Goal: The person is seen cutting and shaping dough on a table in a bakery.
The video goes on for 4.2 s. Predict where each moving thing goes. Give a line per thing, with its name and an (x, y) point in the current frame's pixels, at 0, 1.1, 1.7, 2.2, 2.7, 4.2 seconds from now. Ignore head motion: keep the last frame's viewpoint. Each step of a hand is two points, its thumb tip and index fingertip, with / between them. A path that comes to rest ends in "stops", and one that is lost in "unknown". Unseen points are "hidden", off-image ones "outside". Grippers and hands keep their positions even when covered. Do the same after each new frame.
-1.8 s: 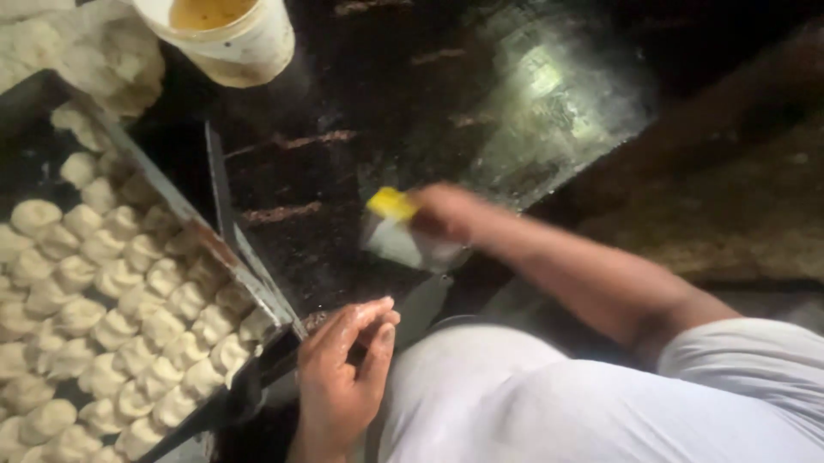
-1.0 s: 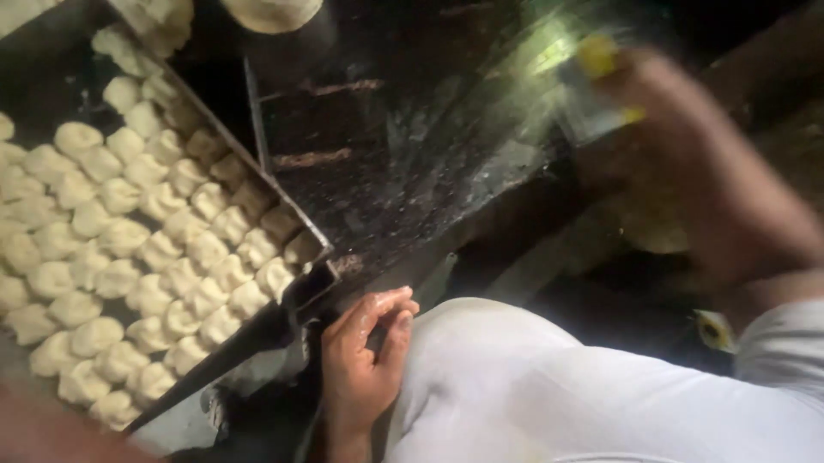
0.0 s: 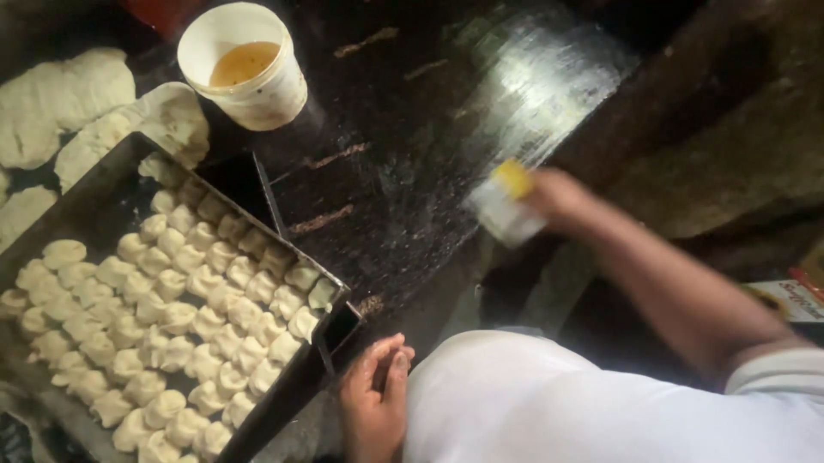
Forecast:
metal dough scraper with yellow handle: (506, 203) (471, 173) (489, 217) (587, 66) (669, 100) (607, 187)
left hand: (402, 355)/(398, 338) (275, 332)/(237, 331) (344, 428)/(329, 419) (377, 354)/(353, 345) (456, 330)/(437, 319) (359, 440)/(346, 407)
right hand: (520, 190)/(513, 186) (487, 157)/(476, 155) (494, 198)/(486, 193) (518, 145)/(514, 134) (651, 112)/(640, 113) (605, 177)/(604, 180)

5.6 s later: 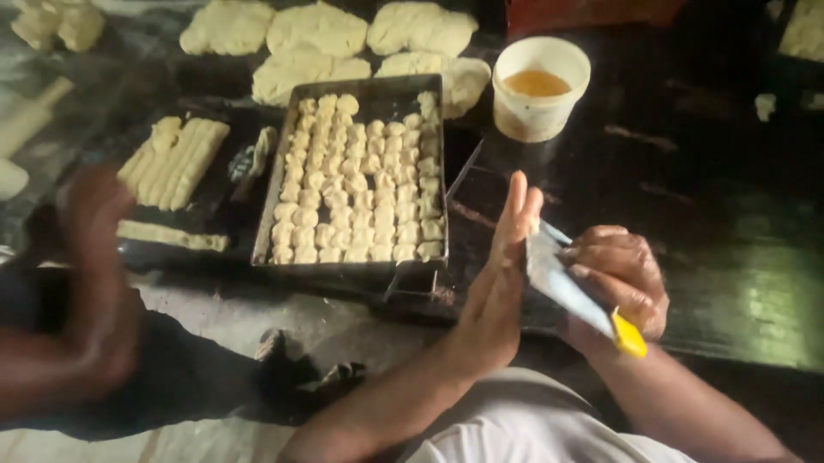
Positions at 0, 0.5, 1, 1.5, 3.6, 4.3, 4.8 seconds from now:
metal dough scraper with yellow handle: (579, 286) (629, 213) (706, 280) hidden hidden hidden hidden
white plastic tub of oil: (538, 89) (538, 89) (538, 89) (538, 89) (564, 59) (597, 47) (597, 47)
left hand: (509, 269)/(524, 199) (534, 265)/(515, 246) (353, 262)/(320, 242) (512, 292)/(507, 269) (511, 318)/(487, 286) (522, 317)/(501, 287) (529, 318)/(497, 273)
right hand: (559, 283)/(581, 270) (642, 227)/(650, 226) (745, 286)/(742, 286) (793, 202)/(813, 190) (562, 76)/(568, 77) (627, 228)/(651, 196) (476, 232)/(471, 194)

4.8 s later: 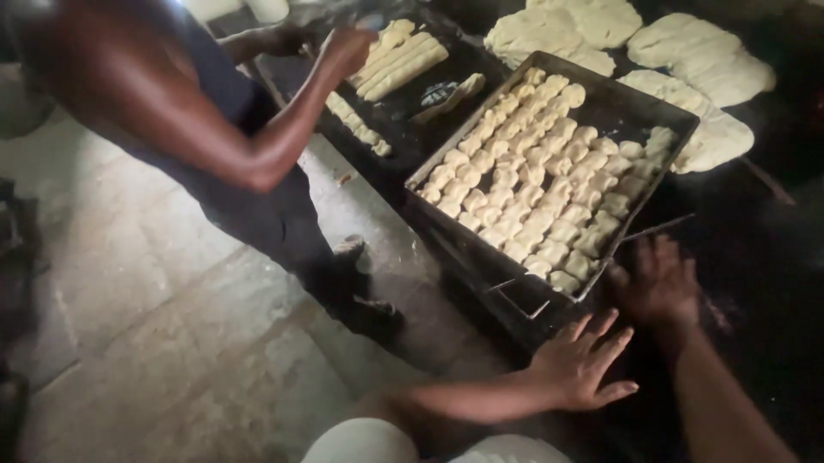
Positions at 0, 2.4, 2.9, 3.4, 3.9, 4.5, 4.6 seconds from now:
large slab of dough: (698, 120) (716, 96) outside outside (759, 343) (720, 303) (723, 301)
left hand: (633, 394)/(626, 333) (634, 365)/(613, 323) (611, 167)/(612, 148) (581, 330)/(579, 303) (571, 325)/(564, 294) (581, 324)/(577, 294) (583, 324)/(580, 295)
right hand: (618, 281)/(643, 244) (712, 109)/(724, 100) unknown

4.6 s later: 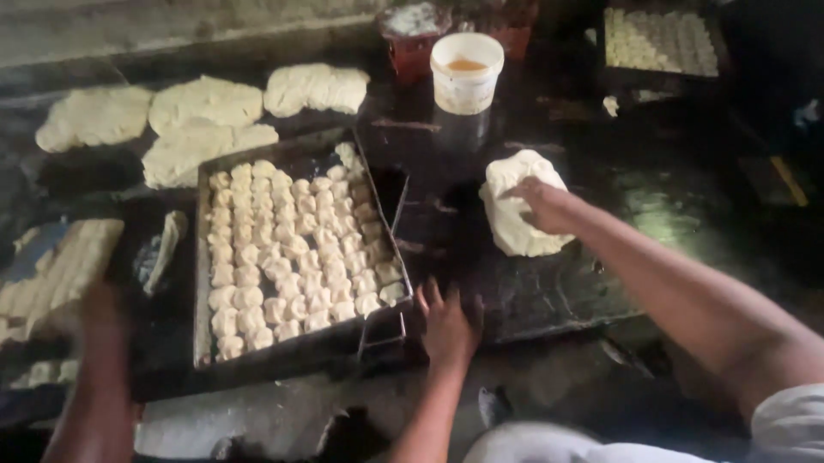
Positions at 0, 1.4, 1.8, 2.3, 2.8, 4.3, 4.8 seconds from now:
large slab of dough: (525, 203) (519, 215) (517, 216) (523, 213) (533, 143) (573, 229) (575, 247)
left hand: (478, 301)/(454, 283) (476, 300)/(450, 280) (468, 292)/(447, 275) (514, 243)/(464, 224) (530, 148)/(464, 145) (597, 229)/(570, 201) (583, 248)/(560, 218)
right hand: (522, 218)/(501, 196) (488, 204)/(495, 197) (506, 266)/(504, 230) (576, 241)/(600, 207) (560, 132)/(578, 92) (573, 255)/(561, 209) (571, 226)/(565, 191)

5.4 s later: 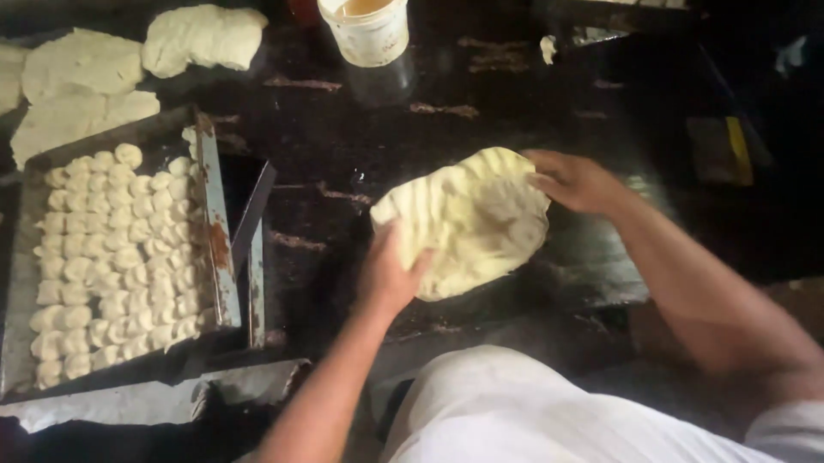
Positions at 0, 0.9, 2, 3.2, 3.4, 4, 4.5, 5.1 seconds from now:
large slab of dough: (463, 223) (428, 162) (432, 199) (438, 202) (434, 208) (432, 204) (421, 214) (430, 217)
left hand: (439, 266)/(416, 235) (370, 181)/(336, 147) (438, 201)/(413, 162) (375, 170)/(354, 152) (413, 152)/(395, 130) (404, 202)/(393, 174) (399, 249)/(395, 230) (402, 287)/(406, 254)
right hand: (533, 193)/(531, 173) (489, 142)/(503, 109) (435, 204)/(425, 163) (480, 149)/(482, 109) (427, 166)/(425, 117) (443, 209)/(441, 176) (456, 231)/(451, 213) (456, 281)/(440, 245)

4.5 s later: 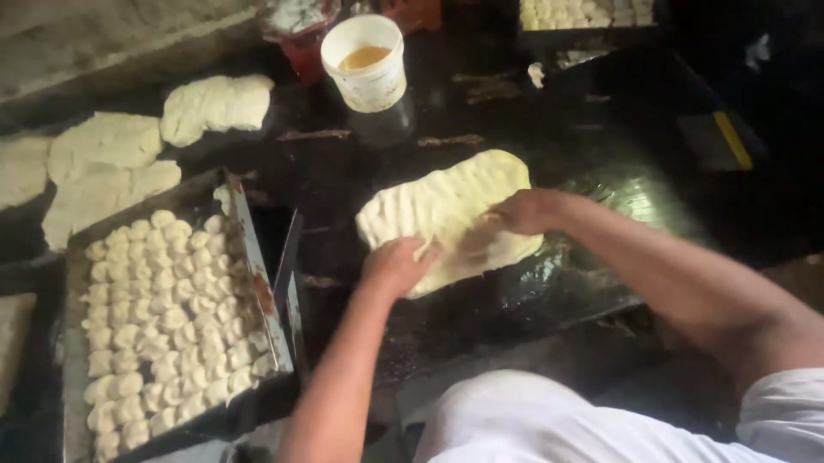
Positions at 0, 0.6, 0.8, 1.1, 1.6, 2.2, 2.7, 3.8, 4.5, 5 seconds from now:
left hand: (433, 258)/(426, 240) (440, 296)/(441, 262) (415, 274)/(427, 256) (429, 318)/(434, 292) (427, 313)/(410, 283) (412, 303)/(382, 277) (424, 240)/(397, 212) (497, 239)/(473, 206) (546, 218)/(541, 192) (515, 169)/(497, 150)
right hand: (488, 234)/(478, 217) (494, 283)/(475, 249) (491, 248)/(478, 235) (492, 293)/(480, 273) (431, 266)/(432, 251) (397, 201)/(393, 167) (460, 188)/(458, 158) (517, 203)/(539, 183) (625, 227)/(638, 197) (660, 245)/(666, 217)

